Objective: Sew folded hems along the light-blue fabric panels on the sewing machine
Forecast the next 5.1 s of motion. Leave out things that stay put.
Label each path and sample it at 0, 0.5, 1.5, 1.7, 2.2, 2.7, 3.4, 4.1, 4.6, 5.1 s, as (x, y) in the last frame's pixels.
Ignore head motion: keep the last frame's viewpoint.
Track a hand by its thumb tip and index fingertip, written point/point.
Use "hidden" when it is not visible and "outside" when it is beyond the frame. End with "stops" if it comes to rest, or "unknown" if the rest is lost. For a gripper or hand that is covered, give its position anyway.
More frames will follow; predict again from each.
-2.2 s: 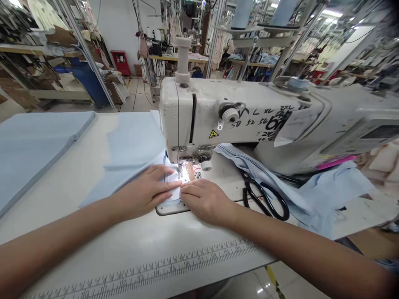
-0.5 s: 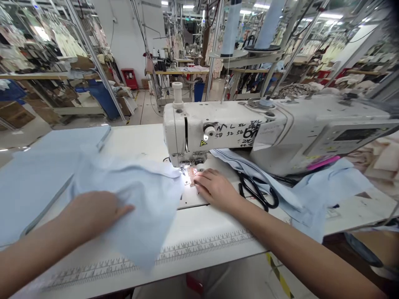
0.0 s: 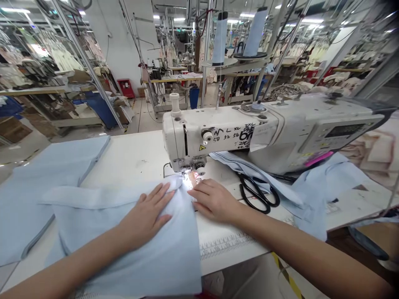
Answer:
light-blue fabric panel: (128, 241) (125, 234) (133, 217) (132, 217) (127, 223) (125, 222) (125, 226) (126, 227) (131, 226) (124, 228)
left hand: (170, 212)/(175, 193) (183, 212)/(184, 194) (180, 209)/(186, 190) (180, 209)/(186, 189) (181, 209)/(187, 190) (177, 209)/(185, 192) (178, 209)/(185, 193) (177, 196)/(182, 181) (175, 195)/(181, 180) (179, 168)/(175, 162)
right hand: (194, 201)/(188, 195) (188, 209)/(182, 196) (190, 204)/(185, 186) (190, 204)/(186, 187) (194, 197)/(189, 186) (192, 207)/(188, 196) (193, 208)/(187, 194) (191, 200)/(186, 180) (220, 191)/(214, 186) (258, 198)/(254, 187)

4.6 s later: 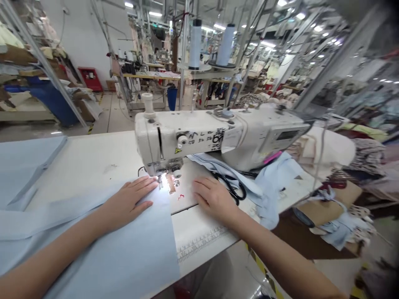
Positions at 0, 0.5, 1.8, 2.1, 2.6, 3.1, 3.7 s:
light-blue fabric panel: (97, 245) (87, 249) hidden hidden outside outside outside
black scissors: (229, 182) (224, 188) outside outside outside outside (218, 279)
left hand: (152, 202)/(159, 185) (157, 172)/(152, 167) outside outside outside outside outside
right hand: (197, 193)/(192, 188) (231, 196)/(227, 186) outside outside outside outside (214, 298)/(226, 289)

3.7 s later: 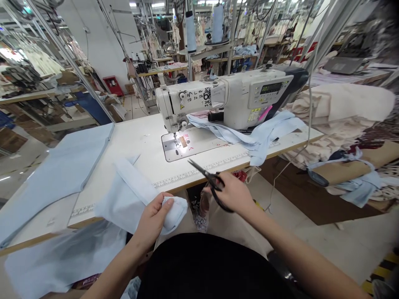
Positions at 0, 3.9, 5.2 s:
light-blue fabric panel: (129, 199) (38, 186) (76, 159)
light-blue fabric panel: hidden (151, 233) (161, 184)
black scissors: (211, 179) (218, 144) (218, 144)
left hand: (174, 196)/(174, 203) (100, 169)/(104, 172) (176, 159)/(177, 151)
right hand: (208, 186)/(216, 184) (161, 206)/(158, 210) (194, 225)/(191, 225)

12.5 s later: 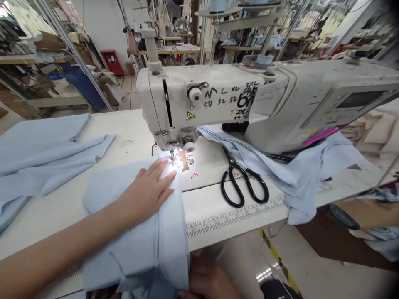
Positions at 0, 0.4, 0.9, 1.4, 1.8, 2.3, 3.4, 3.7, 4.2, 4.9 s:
light-blue fabric panel: (128, 220) (129, 226) (129, 228) (128, 224) (124, 219) (129, 206) (126, 213) (132, 216) (132, 223) (136, 217)
light-blue fabric strip: (173, 220) (173, 217) (177, 224) (174, 220) (173, 214) (172, 210) (175, 229) (165, 234) (180, 228) (183, 226)
left hand: (171, 191)/(176, 177) outside (168, 227)/(181, 213) (167, 229)/(181, 213) (167, 237)/(181, 218) (167, 200)/(177, 185) (125, 291)/(135, 257) (140, 291)/(161, 278) outside outside

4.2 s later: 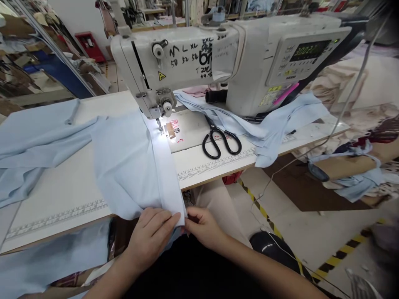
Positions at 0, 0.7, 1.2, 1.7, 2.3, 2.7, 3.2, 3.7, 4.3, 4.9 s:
light-blue fabric panel: (128, 170) (129, 165) (128, 164) (127, 169) (122, 164) (120, 157) (121, 145) (121, 139) (117, 131) (119, 127)
light-blue fabric strip: (167, 174) (169, 173) (169, 172) (168, 173) (163, 176) (161, 170) (156, 152) (154, 138) (151, 131) (151, 130)
left hand: (169, 220)/(183, 212) (174, 229)/(184, 227) (180, 227)/(187, 225) (178, 228)/(185, 229) (159, 182)/(165, 167) (154, 177)/(161, 161) (157, 167)/(163, 154) (155, 151)/(160, 140) (149, 134)/(153, 131) (150, 148)/(159, 146)
right hand: (175, 220)/(179, 228) (186, 230)/(191, 243) (204, 205)/(191, 237) (194, 217)/(183, 214) (175, 227)/(173, 230) (169, 209)/(170, 219) (168, 186)/(166, 191) (165, 159)/(165, 167) (161, 140)/(162, 146) (168, 139)/(162, 140)

